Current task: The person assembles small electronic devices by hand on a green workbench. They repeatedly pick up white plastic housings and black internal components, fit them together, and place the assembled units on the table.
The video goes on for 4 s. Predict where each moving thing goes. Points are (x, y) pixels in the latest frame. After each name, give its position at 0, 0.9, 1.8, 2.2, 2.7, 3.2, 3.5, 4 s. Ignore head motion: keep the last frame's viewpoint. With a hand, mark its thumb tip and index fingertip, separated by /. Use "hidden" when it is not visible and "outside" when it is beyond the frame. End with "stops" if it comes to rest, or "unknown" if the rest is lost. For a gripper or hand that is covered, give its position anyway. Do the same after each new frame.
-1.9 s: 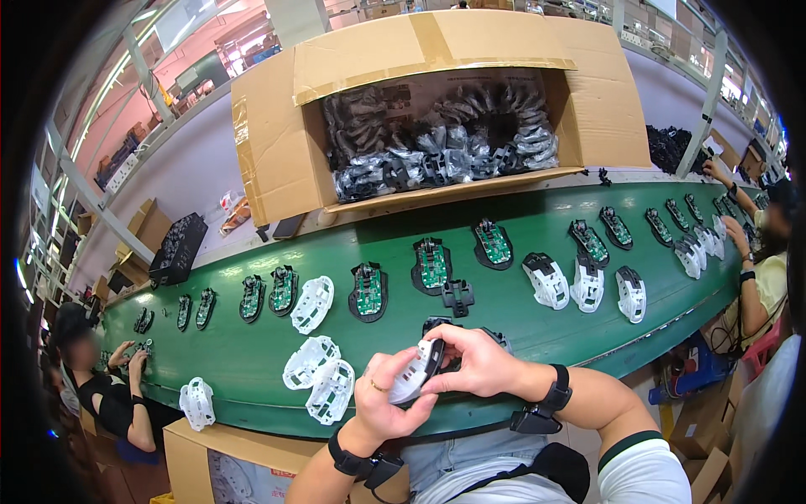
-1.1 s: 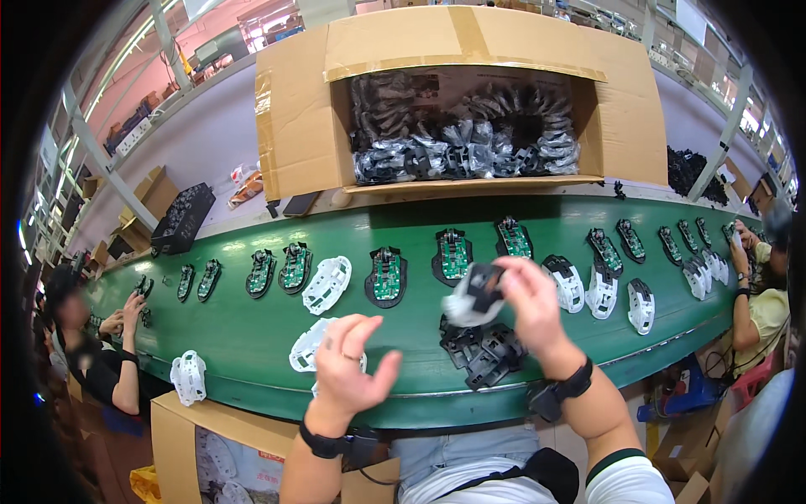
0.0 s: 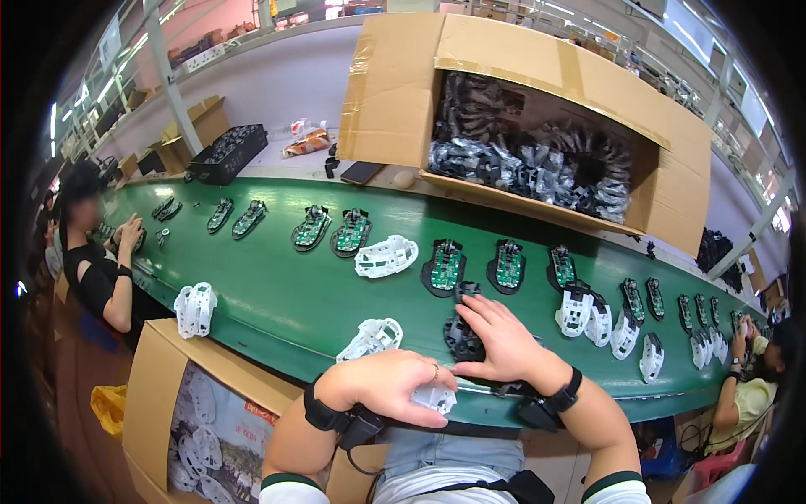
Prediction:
white mouse housing: (432, 396) (406, 302) (386, 277) (416, 307) (422, 312) (444, 326) (435, 337) (441, 338)
white mouse housing: (385, 257) (398, 255) (315, 264) stops
black plastic button piece: hidden (478, 358) (462, 284) (477, 318) (474, 322) (464, 331) (453, 337) (458, 331)
left hand: (436, 421)/(448, 386) (422, 314)/(406, 281) (403, 287)/(379, 243) (438, 327)/(415, 274) (437, 327)/(425, 300) (442, 342)/(438, 323) (453, 364)/(442, 329) (448, 351)/(445, 317)
right hand: (457, 369)/(462, 306) (466, 376)/(467, 315) (458, 296)/(463, 275) (476, 311)/(480, 286) (467, 334)/(480, 309) (461, 358)/(470, 310) (449, 361)/(458, 311) (440, 356)/(457, 313)

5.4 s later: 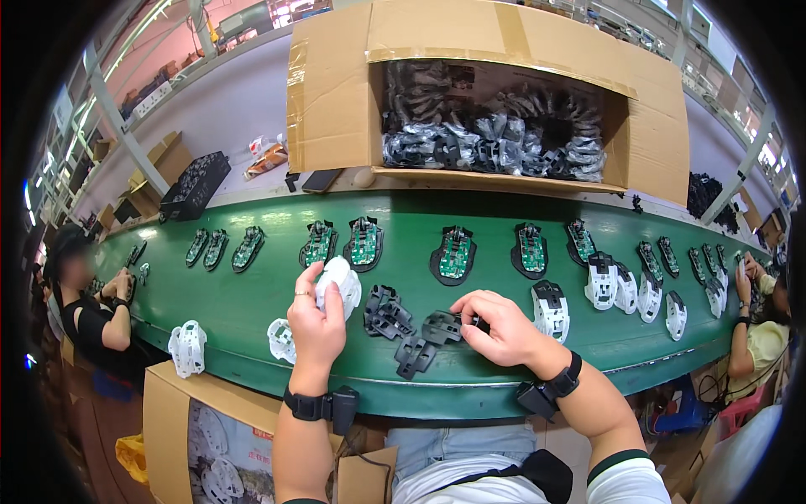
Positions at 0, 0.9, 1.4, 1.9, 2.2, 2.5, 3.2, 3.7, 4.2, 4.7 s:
white mouse housing: (338, 287) (347, 287) (415, 322) (410, 316) (420, 340) (423, 338) (421, 342) (535, 295) stops
white mouse housing: (283, 340) (283, 340) (283, 340) (283, 340) (283, 340) (283, 340) (283, 340) (283, 340) (358, 351) (356, 317)
black plastic button piece: (477, 323) (475, 308) (474, 298) (427, 314) (449, 335) (453, 329) (445, 344) (526, 277) stops
black plastic button piece: (441, 328) (441, 328) (441, 328) (441, 328) (441, 328) (441, 328) (441, 328) (441, 328) (441, 315) (449, 350)
black plastic button piece: (414, 355) (414, 355) (414, 355) (414, 355) (414, 355) (414, 355) (414, 355) (414, 355) (426, 324) (405, 320)
left hand: (335, 283)/(319, 264) (351, 283)/(341, 273) (395, 311)/(396, 298) (400, 319)/(403, 306) (420, 353)/(420, 326) (442, 350)/(422, 323) (428, 364)/(417, 333) (412, 333)/(400, 300) (365, 302)/(345, 289) (354, 348)/(353, 298)
right hand: (467, 333)/(464, 320) (472, 307)/(468, 274) (472, 304)/(468, 281) (427, 367)/(425, 306) (429, 368)/(430, 309) (431, 356)/(436, 309) (440, 358)/(442, 337) (517, 261)/(521, 259) (433, 346)/(431, 317) (445, 364)/(432, 346)

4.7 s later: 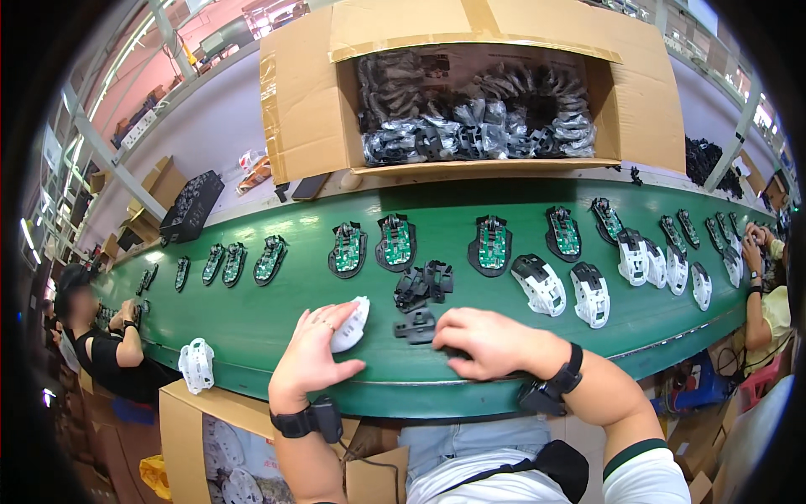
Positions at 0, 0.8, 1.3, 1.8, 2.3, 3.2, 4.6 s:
white mouse housing: (350, 325) (382, 337) (347, 319) (383, 321) (416, 327) (390, 329) (503, 311)
black plastic button piece: (456, 349) (418, 391) (419, 356) (419, 322) (426, 320) (415, 324) (497, 290)
left hand: (359, 354)/(353, 304) (419, 340)/(398, 305) (387, 316)/(364, 287) (395, 334)/(374, 301) (427, 348)/(412, 309) (405, 345)/(395, 309) (416, 341)/(407, 306)
right hand: (454, 364)/(439, 346) (440, 339)/(436, 319) (428, 407)/(418, 382) (426, 349)/(417, 303) (427, 355)/(428, 292) (427, 357)/(416, 300) (508, 264)/(513, 257)

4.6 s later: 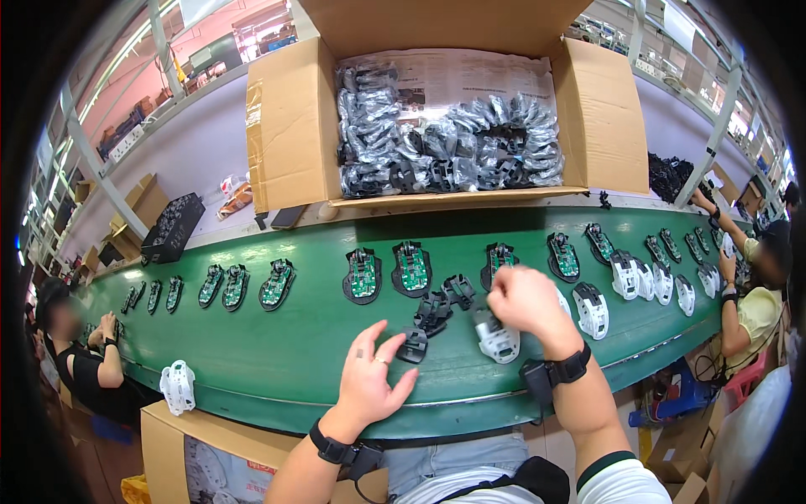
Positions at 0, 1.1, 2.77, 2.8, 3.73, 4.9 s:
white mouse housing: (497, 338) (508, 324) stops
white mouse housing: (180, 387) (180, 387) (340, 339) (337, 340) (353, 353) (342, 353)
black plastic button piece: (413, 345) (408, 341) (407, 349) (405, 349) (379, 336) (369, 353)
black plastic button piece: (432, 314) (441, 292) (455, 293) stops
left hand: (410, 371)/(401, 337) (277, 310)/(275, 311) (356, 364)/(345, 341) (358, 367)/(345, 346) (367, 356)/(358, 334) (354, 355)/(346, 338)
right hand: (497, 293)/(500, 286) (415, 341)/(420, 331) (408, 370)/(394, 332) (407, 368)/(394, 331) (387, 359)/(378, 313) (371, 376)/(365, 333)

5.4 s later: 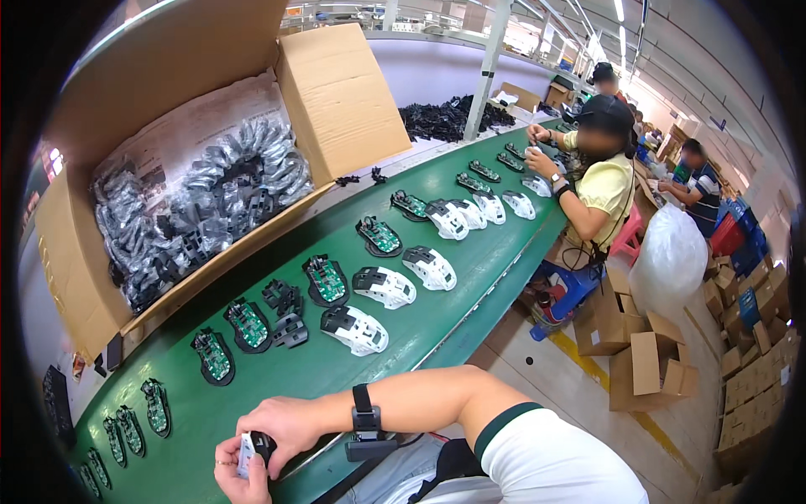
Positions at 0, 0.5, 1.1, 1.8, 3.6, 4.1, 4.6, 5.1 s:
white mouse housing: (247, 455) (229, 452) (295, 393) (367, 328) stops
black plastic button piece: (262, 446) (247, 446) (294, 389) (347, 327) stops
black plastic button piece: (290, 331) (290, 331) (290, 331) (290, 331) (257, 413) (252, 408) (254, 407) (254, 401)
black plastic button piece: (282, 299) (282, 299) (282, 299) (294, 287) hidden hidden hidden hidden
left hand: (251, 452)/(245, 441) (232, 443)/(221, 433) (229, 451)/(223, 443) (252, 442)/(252, 444) unknown
right hand: (284, 475)/(247, 439) (249, 463)/(228, 432) (232, 419)/(236, 421) (299, 298)/(296, 267) (280, 424)/(260, 404) (274, 405)/(264, 386) (276, 433)/(258, 419) (259, 424)/(260, 421)

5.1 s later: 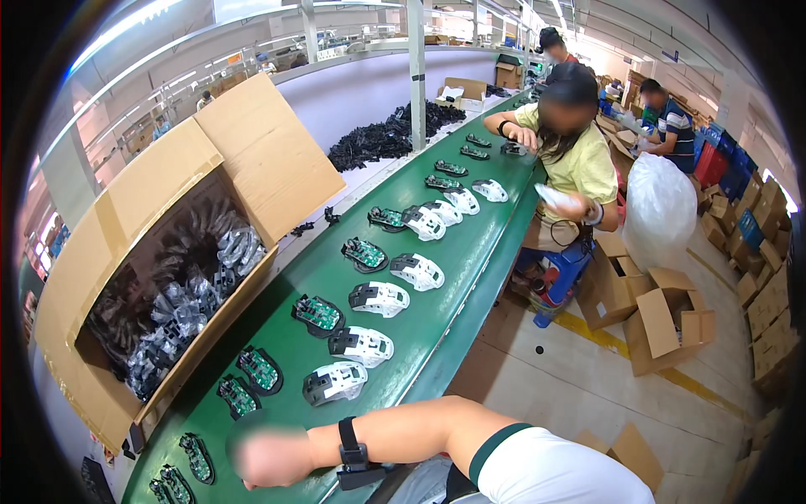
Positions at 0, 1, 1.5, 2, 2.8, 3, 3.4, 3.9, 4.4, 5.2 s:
black plastic button piece: (255, 465) (253, 454) (255, 455) (254, 455) (247, 433) outside outside outside outside outside
left hand: outside outside (227, 503)/(209, 489) outside/(218, 501) outside/(225, 500) outside/(229, 502) outside/(232, 502) outside/(232, 503) outside outside
right hand: (262, 487)/(262, 485) (300, 503)/(276, 484) (302, 484)/(286, 474) outside/(270, 498) (277, 471)/(257, 454) outside/(226, 494) outside/(232, 499) outside/(230, 498) outside/(253, 501) outside

